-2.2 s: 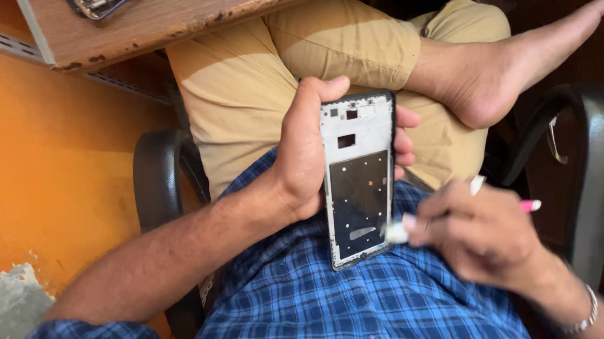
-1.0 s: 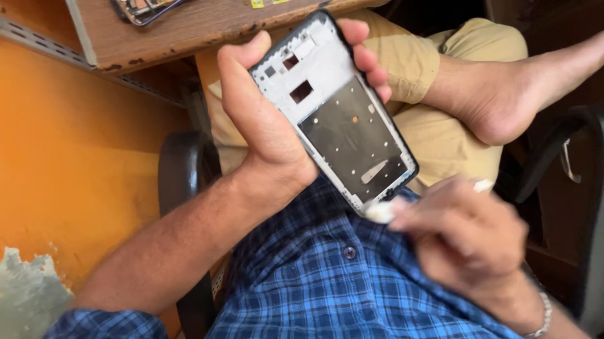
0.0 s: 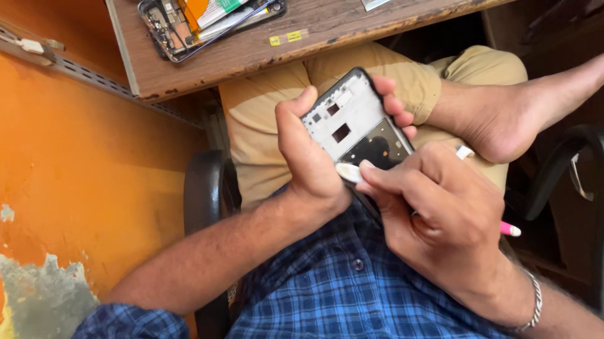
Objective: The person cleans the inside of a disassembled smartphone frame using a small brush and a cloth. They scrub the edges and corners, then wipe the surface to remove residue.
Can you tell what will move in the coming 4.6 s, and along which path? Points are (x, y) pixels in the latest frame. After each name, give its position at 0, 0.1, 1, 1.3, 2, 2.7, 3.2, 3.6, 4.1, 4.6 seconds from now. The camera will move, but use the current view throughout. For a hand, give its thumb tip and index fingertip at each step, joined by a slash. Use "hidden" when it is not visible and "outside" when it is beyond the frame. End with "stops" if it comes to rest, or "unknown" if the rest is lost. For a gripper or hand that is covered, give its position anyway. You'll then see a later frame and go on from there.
silver and black smartphone frame: (359, 135) (362, 138) (395, 169) (395, 184) (407, 177) (402, 188) (412, 182) (405, 193) (402, 196) (397, 199)
pink and white toothbrush: (427, 200) (434, 215) (447, 225) (453, 196) (461, 221) (487, 279) (476, 223) (495, 190) (510, 184) (523, 246)
left hand: (308, 90)/(383, 94) (309, 90)/(382, 95) (364, 117)/(425, 140) (387, 129)/(443, 138) (392, 130)/(459, 146) (381, 128)/(442, 152) (403, 130)/(471, 151) (401, 119)/(457, 140) (395, 124)/(463, 131) (387, 130)/(450, 145)
right hand: (368, 185)/(375, 176) (369, 191)/(373, 185) (385, 205)/(387, 192) (401, 170)/(398, 160) (404, 211)/(396, 191) (416, 285)/(388, 252) (402, 201)/(380, 182) (443, 163)/(438, 149) (453, 151)/(460, 143) (484, 230)/(481, 216)

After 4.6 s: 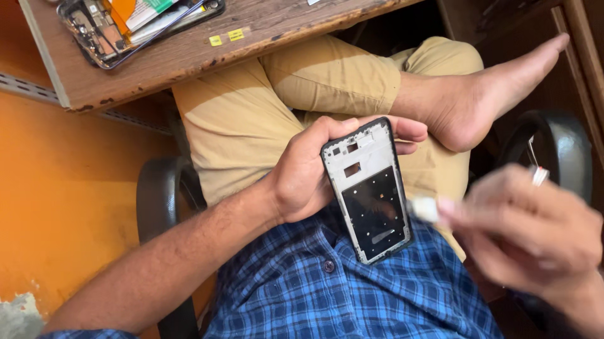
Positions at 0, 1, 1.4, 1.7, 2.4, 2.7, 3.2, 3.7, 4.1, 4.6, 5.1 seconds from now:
silver and black smartphone frame: (367, 190) (357, 184) (370, 173) (355, 162) (415, 161) (421, 164) (419, 170) (417, 197) (401, 241) (399, 239) (413, 243)
pink and white toothbrush: (491, 226) (479, 244) (478, 223) (466, 218) (514, 196) (515, 195) (519, 197) (550, 202) (442, 211) (461, 229) (465, 222)
left hand: (351, 121)/(415, 132) (331, 114)/(386, 127) (312, 100)/(369, 95) (286, 86)/(351, 87) (322, 91)/(393, 76) (328, 95)/(399, 80) (347, 110)/(403, 111) (391, 187)/(424, 175) (379, 228)/(391, 212) (375, 231)/(379, 220) (397, 230)/(393, 235)
right hand: (454, 214)/(449, 200) (420, 242)/(421, 234) (477, 177)/(447, 163) (439, 196)/(429, 181) (505, 161)/(483, 165) (507, 159)/(482, 160) (503, 162)/(477, 160) (482, 175)/(488, 159) (408, 187)/(424, 176) (422, 213)/(440, 205) (424, 204)/(443, 200)

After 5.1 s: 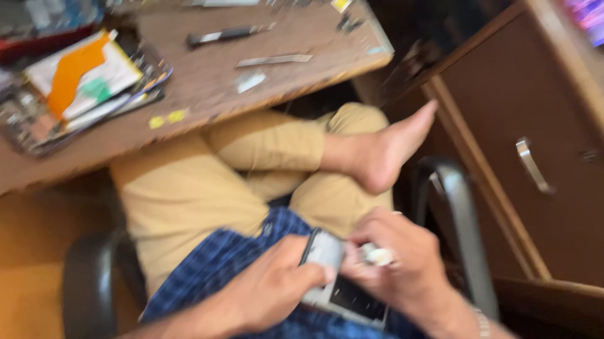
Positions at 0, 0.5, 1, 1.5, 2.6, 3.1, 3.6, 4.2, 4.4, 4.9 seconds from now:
silver and black smartphone frame: (342, 284) (346, 287) (344, 290) (342, 284) (355, 272) (346, 241) (330, 215) (336, 243) (323, 282) (312, 293)
pink and white toothbrush: (377, 256) (387, 251) (375, 252) (362, 249) (465, 208) (449, 212) (446, 225) (447, 221) (444, 217) (414, 207)
left hand: (326, 276)/(326, 280) (334, 272)/(328, 276) (333, 277)/(324, 280) (333, 274)/(333, 276) (317, 241)/(329, 242) (299, 216)/(323, 215) (280, 200)/(310, 187) (259, 198)/(330, 193) (276, 184)/(349, 216) (327, 231)/(365, 240)
right hand: (345, 247)/(357, 241) (343, 241)/(357, 236) (335, 239)/(349, 233) (333, 239)/(349, 233) (430, 196)/(410, 200) (415, 207)/(398, 209) (420, 203)/(400, 202) (406, 215)/(395, 210) (396, 237)/(380, 229) (417, 209)/(418, 191)

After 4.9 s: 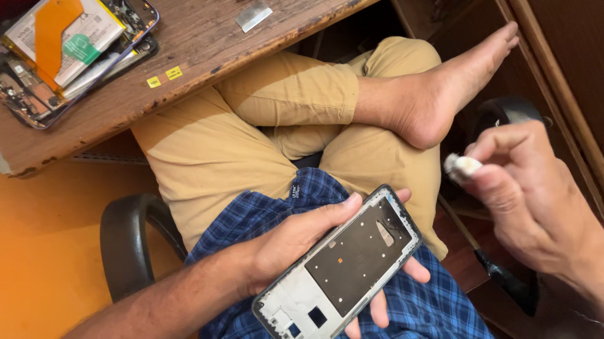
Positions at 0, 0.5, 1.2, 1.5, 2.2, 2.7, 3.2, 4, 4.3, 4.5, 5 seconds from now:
silver and black smartphone frame: (340, 266) (333, 274) (335, 273) (327, 255) (251, 164) (208, 64) (242, 81) (237, 87) (237, 85) (249, 93) (241, 90)
pink and white toothbrush: (468, 169) (487, 205) (474, 203) (466, 218) outside outside outside stops
small metal razor blade: (254, 15) (254, 15) (254, 15) (254, 15) (254, 15) (254, 15) (254, 15) (232, 14) (223, 14) (220, 27) (218, 29)
left hand: (357, 198)/(403, 209) (351, 210)/(407, 234) (354, 206)/(406, 208) (331, 189)/(392, 164) (192, 103)/(289, 83) (152, 31)/(230, 9) (212, 70)/(257, 38) (200, 51)/(263, 35) (210, 58)/(249, 28) (214, 58)/(268, 46) (207, 51)/(259, 35)
right hand: (473, 172)/(475, 150) (427, 239)/(436, 230) (422, 221)/(436, 220) (414, 231)/(418, 224) outside outside (265, 3)/outside (263, 5)/outside (220, 10)/outside (223, 18)/(212, 4) (220, 21)/(205, 6)

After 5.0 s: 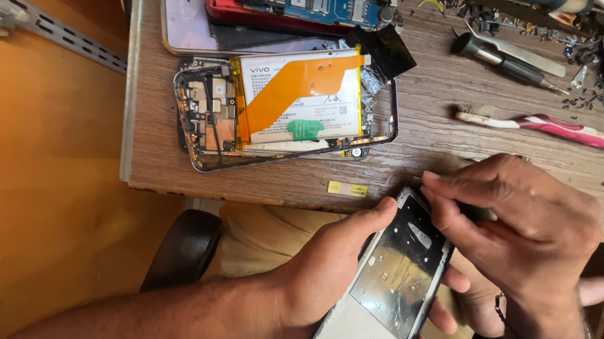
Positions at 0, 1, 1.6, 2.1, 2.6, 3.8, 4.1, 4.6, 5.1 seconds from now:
small metal razor blade: (421, 182) (446, 184) (433, 182) (438, 187) (435, 188) (439, 194) (442, 187) (436, 193) (439, 192)
left hand: (391, 199)/(451, 234) (387, 204)/(447, 240) (384, 205)/(438, 240) (384, 204)/(437, 236) (378, 206)/(438, 231) (375, 201)/(433, 242) (375, 197)/(429, 237) (375, 203)/(433, 242) (377, 202)/(432, 241)
right hand: (435, 191)/(439, 172) (446, 192)/(453, 174) (444, 192)/(451, 174) (442, 198)/(445, 179) (445, 194)/(449, 177) (448, 197)/(451, 181) (453, 195)/(463, 184) (450, 200)/(457, 186) (450, 198)/(456, 183)

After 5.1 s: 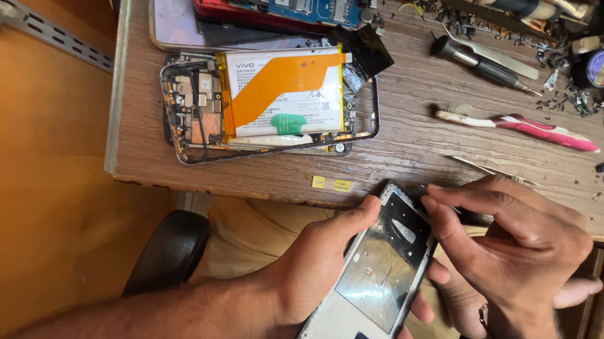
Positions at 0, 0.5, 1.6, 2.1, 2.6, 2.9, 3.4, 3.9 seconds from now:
small metal razor blade: (427, 190) (425, 191) (409, 176) (415, 179) (414, 182) (401, 177) (397, 178) (393, 180)
right hand: (437, 196)/(443, 180) (436, 197)/(443, 182) (424, 186)/(427, 170) (428, 187)/(436, 175) (432, 188)/(435, 173) (421, 179)/(422, 169) (423, 175)/(418, 173) (418, 171)/(413, 171)

